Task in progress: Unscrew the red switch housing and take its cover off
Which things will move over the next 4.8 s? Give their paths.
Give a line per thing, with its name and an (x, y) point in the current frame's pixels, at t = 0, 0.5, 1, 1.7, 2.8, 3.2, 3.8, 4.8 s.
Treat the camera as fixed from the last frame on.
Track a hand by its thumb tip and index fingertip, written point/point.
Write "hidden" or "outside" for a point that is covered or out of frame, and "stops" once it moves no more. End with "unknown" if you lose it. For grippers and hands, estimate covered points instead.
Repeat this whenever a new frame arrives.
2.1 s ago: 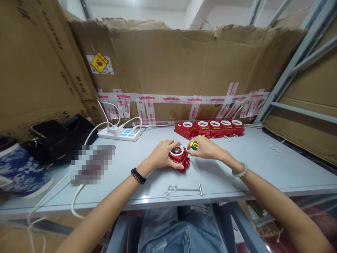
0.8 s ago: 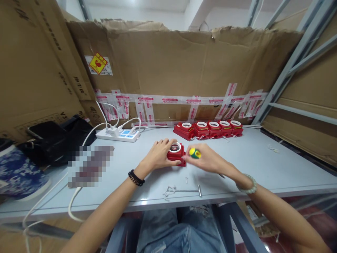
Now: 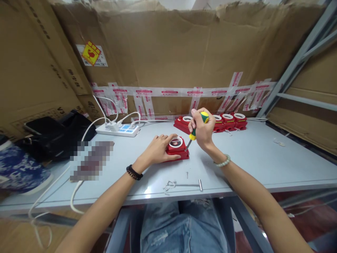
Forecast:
green and yellow screwdriver: (195, 131) (189, 125) (188, 131) (191, 135) (190, 133) stops
right hand: (193, 108)/(197, 119) (181, 114)/(183, 120) (181, 117)/(191, 124) (184, 123)/(198, 125) (186, 127)/(184, 124) (186, 128)/(184, 124) (186, 123)/(188, 121) (184, 125)/(188, 123)

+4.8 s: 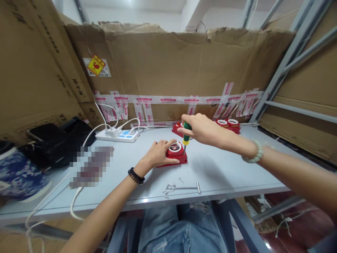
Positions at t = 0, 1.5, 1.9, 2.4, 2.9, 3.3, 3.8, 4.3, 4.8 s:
green and yellow screwdriver: (186, 136) (189, 134) (194, 131) (192, 142) (197, 137) (202, 128) (195, 130) (193, 133) (188, 136)
small silver screw: hidden hidden hidden (185, 166) (185, 173) (184, 179) stops
left hand: (180, 161)/(177, 143) (180, 161)/(177, 142) (180, 161)/(177, 143) (181, 161)/(180, 144) (187, 177)/(184, 171) (171, 156)/(174, 145) (179, 155)/(180, 137) (181, 161)/(183, 137) (182, 162)/(179, 138)
right hand: (182, 130)/(186, 129) (180, 129)/(182, 130) (182, 119)/(188, 123) (178, 132)/(185, 137) (184, 125)/(191, 131) (195, 109)/(201, 115) (197, 110)/(195, 120) (197, 115)/(194, 123) (184, 119)/(189, 129)

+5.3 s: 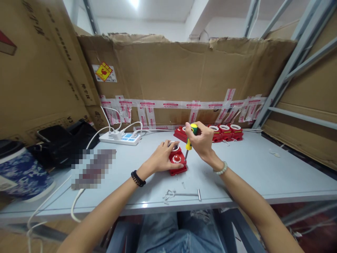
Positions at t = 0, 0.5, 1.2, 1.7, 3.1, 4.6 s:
right hand: (187, 124)/(191, 131) (189, 130)/(195, 135) (194, 128)/(199, 134) (191, 129)/(197, 135) (188, 121)/(199, 134) (184, 134)/(194, 132)

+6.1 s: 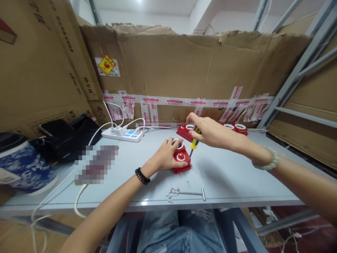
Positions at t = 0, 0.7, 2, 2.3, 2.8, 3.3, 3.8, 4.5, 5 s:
green and yellow screwdriver: (195, 139) (196, 139) (196, 138) (196, 138) (203, 142) (205, 140) (190, 142) (197, 140) (200, 139)
red switch housing base: (182, 169) (183, 169) (182, 169) (182, 169) (183, 169) (184, 168) (175, 164) stops
left hand: (187, 165)/(184, 141) (188, 165)/(184, 141) (187, 164)/(185, 141) (187, 164)/(185, 141) (188, 167)/(188, 140) (189, 175)/(191, 162) (180, 157)/(178, 145) (180, 165)/(179, 147) (183, 166)/(179, 147)
right hand: (191, 131)/(189, 126) (196, 138)/(187, 125) (193, 139)/(191, 127) (194, 135)/(192, 125) (200, 136)/(199, 127) (204, 133)/(202, 124) (189, 136)/(187, 128) (196, 135)/(195, 128) (199, 131)/(200, 127)

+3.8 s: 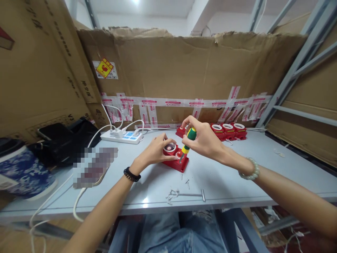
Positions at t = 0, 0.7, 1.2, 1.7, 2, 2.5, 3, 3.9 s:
green and yellow screwdriver: (187, 143) (195, 141) (197, 140) (194, 143) (193, 142) (194, 143) (193, 142) (192, 141)
left hand: (179, 159)/(176, 146) (179, 167)/(177, 148) (182, 167)/(178, 149) stops
right hand: (186, 137)/(184, 130) (193, 136)/(192, 129) (196, 132)/(197, 128) (187, 130)/(198, 132) (189, 134)/(192, 133) (190, 141)/(191, 138) (191, 139)/(188, 133) (190, 136)/(191, 133)

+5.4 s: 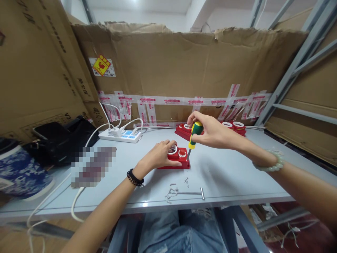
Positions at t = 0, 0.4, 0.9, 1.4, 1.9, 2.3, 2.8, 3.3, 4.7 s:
green and yellow screwdriver: (194, 138) (194, 139) (195, 139) (199, 137) (207, 134) (207, 133) (197, 139) (200, 138) (183, 124)
red switch housing cover: (176, 154) (176, 154) (176, 154) (176, 154) (176, 155) (175, 154) (175, 141) (178, 139) (162, 125)
clear round plastic lens: hidden hidden hidden hidden hidden hidden (168, 139) (171, 137) (136, 123)
left hand: (182, 165)/(177, 148) (182, 165)/(177, 148) (182, 165)/(177, 149) (182, 165)/(178, 142) (192, 175)/(189, 170) (175, 160)/(177, 144) (176, 148)/(172, 133) (169, 135)/(167, 127) (143, 125)/(139, 112)
right hand: (194, 137)/(190, 127) (191, 138)/(188, 126) (191, 139)/(192, 132) (197, 132)/(195, 127) (204, 128)/(203, 123) (202, 119)/(203, 116) (186, 151)/(180, 129) (187, 149)/(184, 128) (165, 133)/(171, 117)

